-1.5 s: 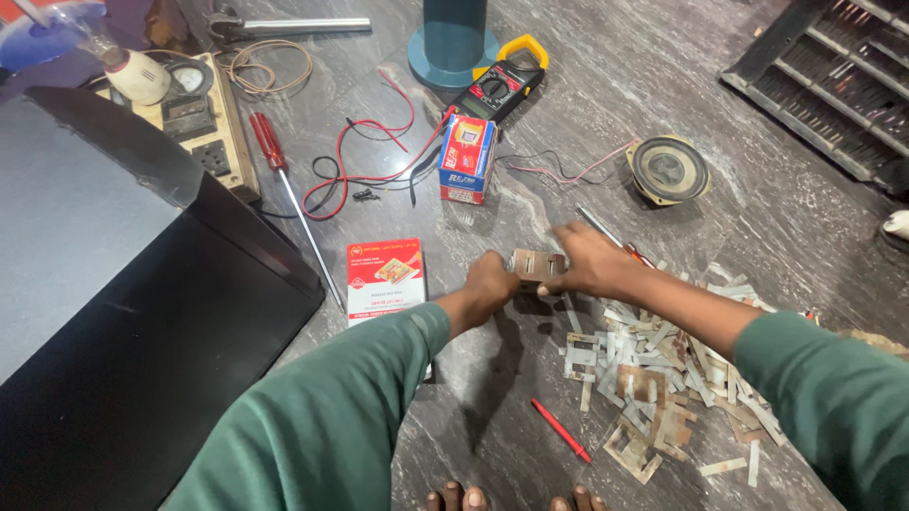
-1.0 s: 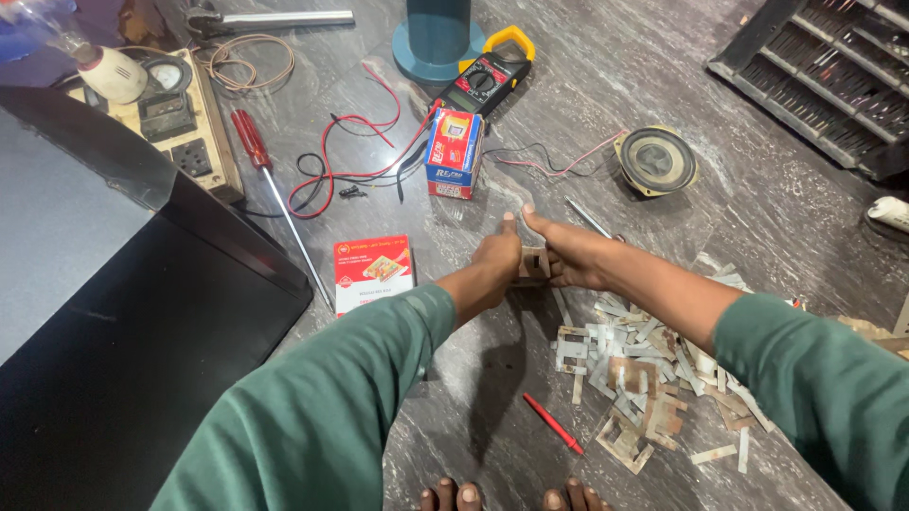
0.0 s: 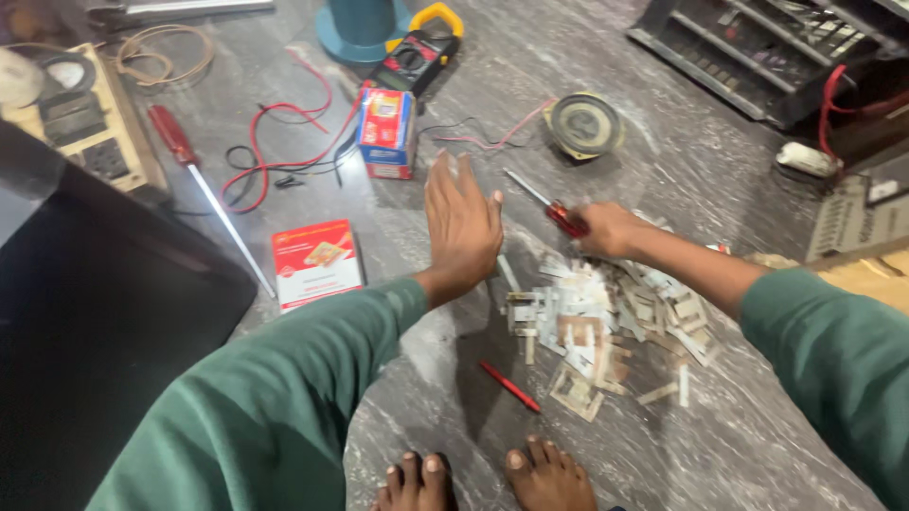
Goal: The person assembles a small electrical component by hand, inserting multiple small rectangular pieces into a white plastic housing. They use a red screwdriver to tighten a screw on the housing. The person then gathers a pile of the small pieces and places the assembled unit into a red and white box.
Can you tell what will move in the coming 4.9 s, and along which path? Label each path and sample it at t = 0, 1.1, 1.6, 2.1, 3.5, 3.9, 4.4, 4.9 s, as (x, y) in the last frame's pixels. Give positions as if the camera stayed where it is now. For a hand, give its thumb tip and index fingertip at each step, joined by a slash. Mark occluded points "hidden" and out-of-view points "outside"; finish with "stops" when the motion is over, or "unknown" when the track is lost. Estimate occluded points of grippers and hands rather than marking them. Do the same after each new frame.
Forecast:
bunch of E-shaped metal laminations: hidden (622, 276) (571, 246) (570, 241) (505, 282) (549, 302) (522, 283) (528, 293)
left hand: (498, 197)/(462, 157) (493, 314)/(493, 295) (540, 232)/(547, 241) (560, 222)/(555, 236) (482, 247)/(516, 254) (542, 259)/(553, 275) (504, 251)/(515, 255) (486, 261)/(516, 268)
right hand: (583, 244)/(570, 221) (631, 296)/(644, 286) (596, 263)/(597, 271) (593, 247)/(597, 255) (555, 333)/(564, 326) (560, 300)/(562, 311) (554, 350)/(559, 305) (543, 289)/(541, 288)

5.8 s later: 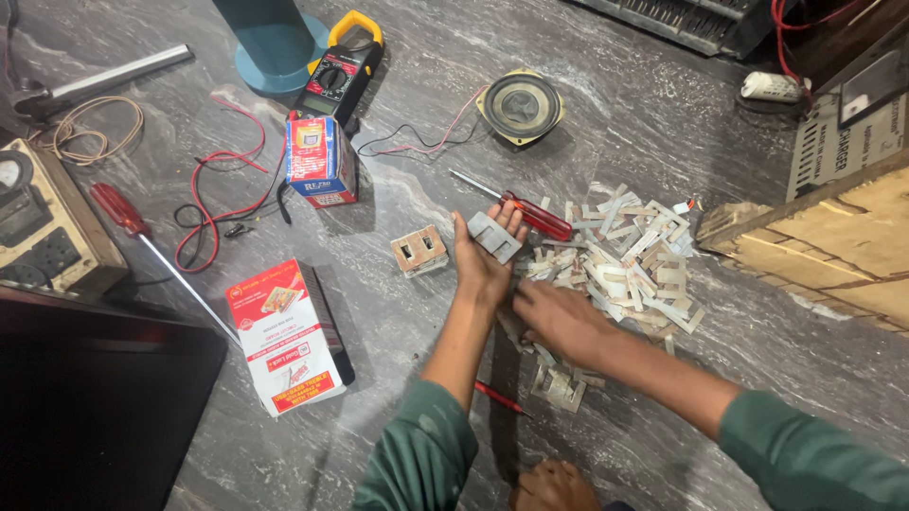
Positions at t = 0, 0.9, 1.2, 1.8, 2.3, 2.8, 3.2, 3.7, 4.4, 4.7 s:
bunch of E-shaped metal laminations: (494, 237) (510, 226) (548, 244) (548, 265) (548, 252) (583, 222) (578, 235) (538, 232) (511, 224) (515, 223)
pile of loose metal lamination strips: (608, 270) (608, 270) (608, 270) (608, 270) (608, 270) (608, 270) (608, 270) (621, 272) (618, 235) (619, 233)
left hand: (454, 215)/(500, 203) (468, 201)/(514, 198) (553, 211)/(563, 211) (544, 226)/(556, 231) (527, 216)/(556, 223) (573, 192)/(593, 205) (582, 203)/(587, 207) (520, 189)/(540, 196) (489, 184)/(506, 186) (486, 189)/(509, 190)
right hand: (531, 334)/(523, 305) (560, 222)/(557, 221) (560, 230)/(570, 225) (576, 311)/(581, 302) (573, 303)/(581, 291) (591, 224)/(577, 196) (572, 257)/(601, 184) (546, 392)/(517, 363) (551, 266)/(554, 246) (582, 203)/(577, 218)

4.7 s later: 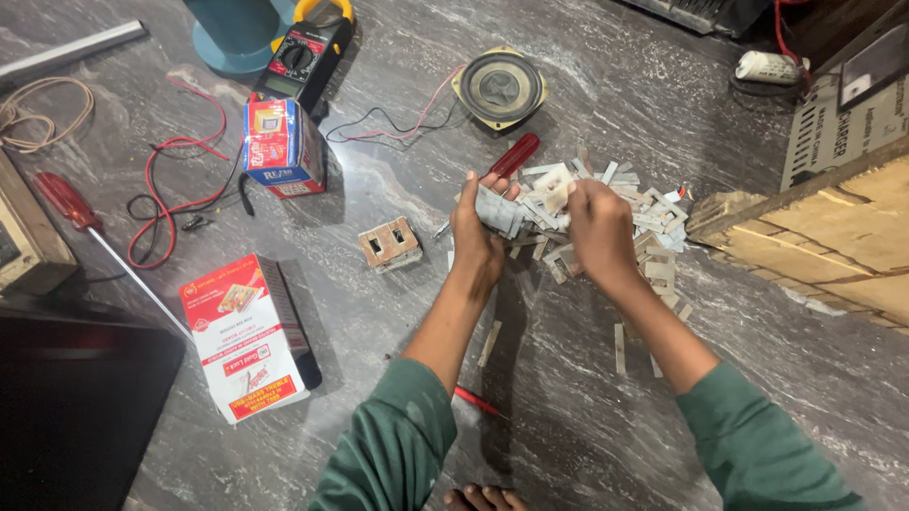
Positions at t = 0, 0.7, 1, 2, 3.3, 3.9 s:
bunch of E-shaped metal laminations: (498, 212) (519, 224) (523, 222) (544, 225) (540, 233) (529, 238)
left hand: (467, 175)/(492, 176) (486, 177)/(519, 192) (488, 176)/(527, 188) (511, 170)/(565, 189) (524, 183)/(550, 196) (489, 181)/(539, 198)
right hand: (567, 190)/(562, 206) (559, 288)/(563, 250) (583, 211)/(581, 221) (610, 235)/(625, 209) (551, 254)/(545, 229) (632, 286)/(668, 246)

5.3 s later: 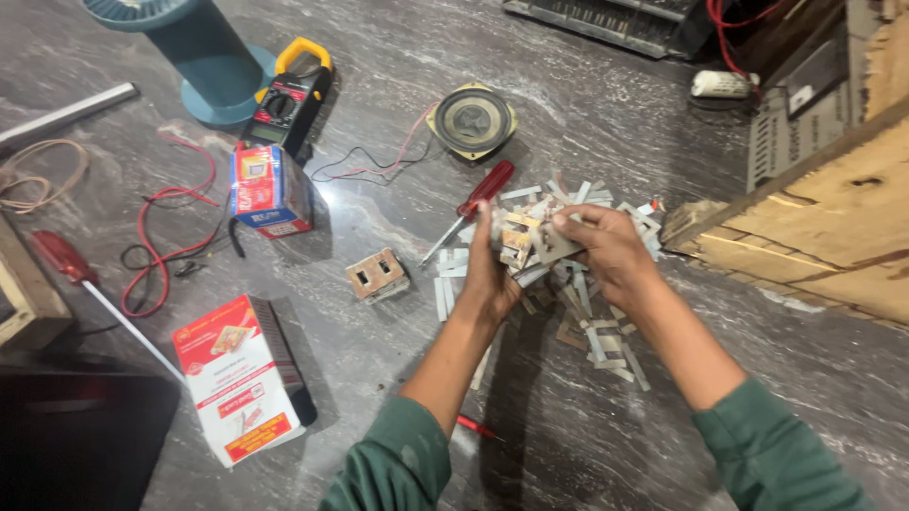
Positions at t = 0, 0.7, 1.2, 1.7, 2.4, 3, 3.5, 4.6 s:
bunch of E-shaped metal laminations: (520, 241) (527, 261) (522, 257) (509, 244) (523, 257) (527, 255) (527, 253) (510, 258)
left hand: (480, 206)/(532, 210) (486, 208)/(546, 217) (477, 213)/(514, 214) (483, 211)/(508, 210) (500, 212)/(517, 215) (492, 213)/(524, 224) (493, 208)/(523, 220) (478, 215)/(507, 228)
right hand: (558, 217)/(550, 218) (586, 214)/(590, 184) (535, 278)/(551, 255) (517, 264)/(511, 243) (648, 288)/(655, 284) (604, 318)/(621, 296) (605, 312)/(611, 289) (608, 272)/(606, 269)

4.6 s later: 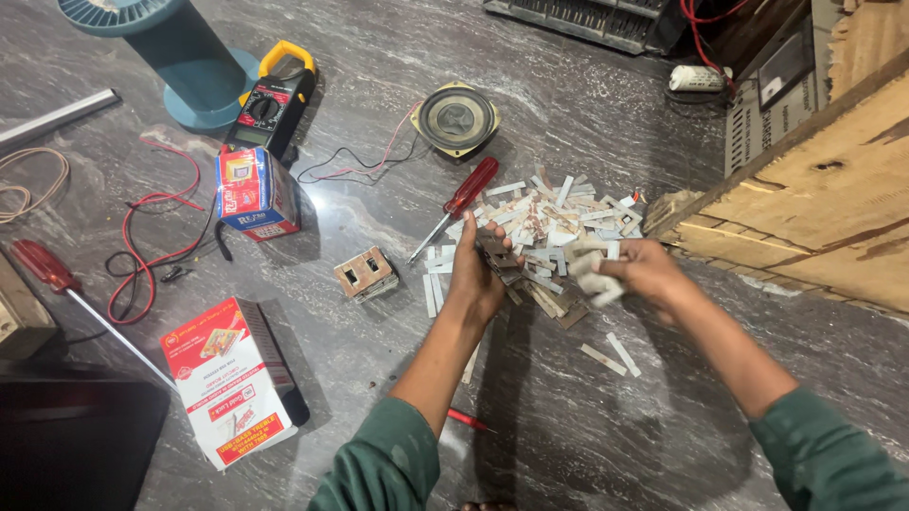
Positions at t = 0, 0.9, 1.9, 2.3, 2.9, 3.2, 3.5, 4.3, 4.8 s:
bunch of E-shaped metal laminations: (497, 255) (504, 266) (525, 257) (520, 255) (513, 267) (451, 228) (430, 277) (444, 314) (444, 328)
single rusty brown E-shaped lamination: hidden hidden hidden hidden hidden hidden hidden (403, 266) (420, 284)
left hand: (464, 214)/(493, 225) (469, 222)/(496, 236) (484, 218)/(538, 226) (480, 214)/(534, 222) (511, 220)/(526, 241) (475, 202)/(469, 242) (431, 209)/(450, 242) (474, 339)/(445, 275) (443, 349)/(424, 316)
right hand: (593, 266)/(591, 263) (579, 227)/(570, 204) (531, 261)/(532, 226) (531, 250)/(535, 212) (492, 294)/(502, 210) (433, 288)/(428, 183) (422, 299)/(392, 249) (457, 339)/(440, 319) (445, 352)/(428, 322)

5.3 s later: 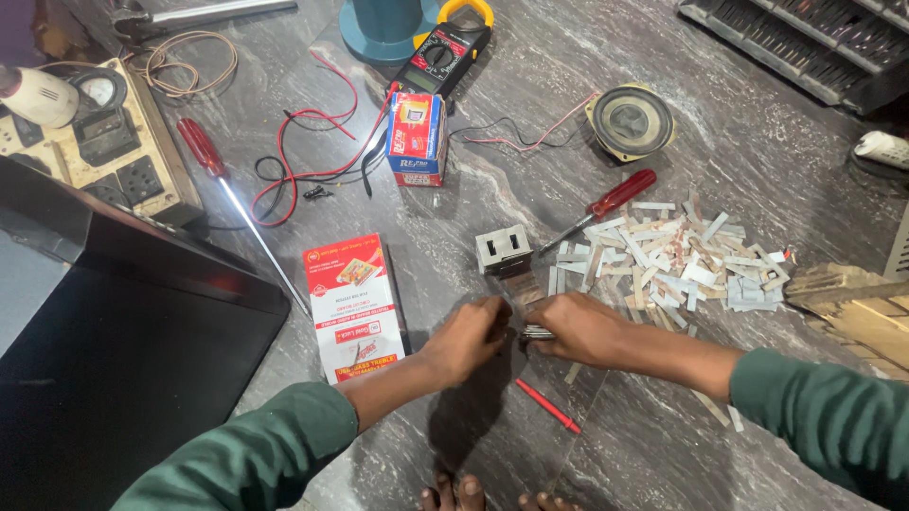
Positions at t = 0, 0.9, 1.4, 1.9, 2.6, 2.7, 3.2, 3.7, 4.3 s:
left hand: (498, 337)/(499, 312) (505, 342)/(512, 299) (522, 368)/(501, 300) (540, 373)/(500, 308) (526, 376)/(508, 313) (528, 377)/(506, 317) (526, 387)/(519, 329) (512, 367)/(498, 301) (513, 316)/(518, 286)
right hand: (541, 349)/(533, 326) (531, 341)/(520, 305) (540, 351)/(527, 313) (536, 352)/(520, 323) (544, 350)/(542, 324) (546, 356)/(541, 325) (549, 353)/(542, 325) (551, 348)/(531, 322) (554, 345)/(541, 320)

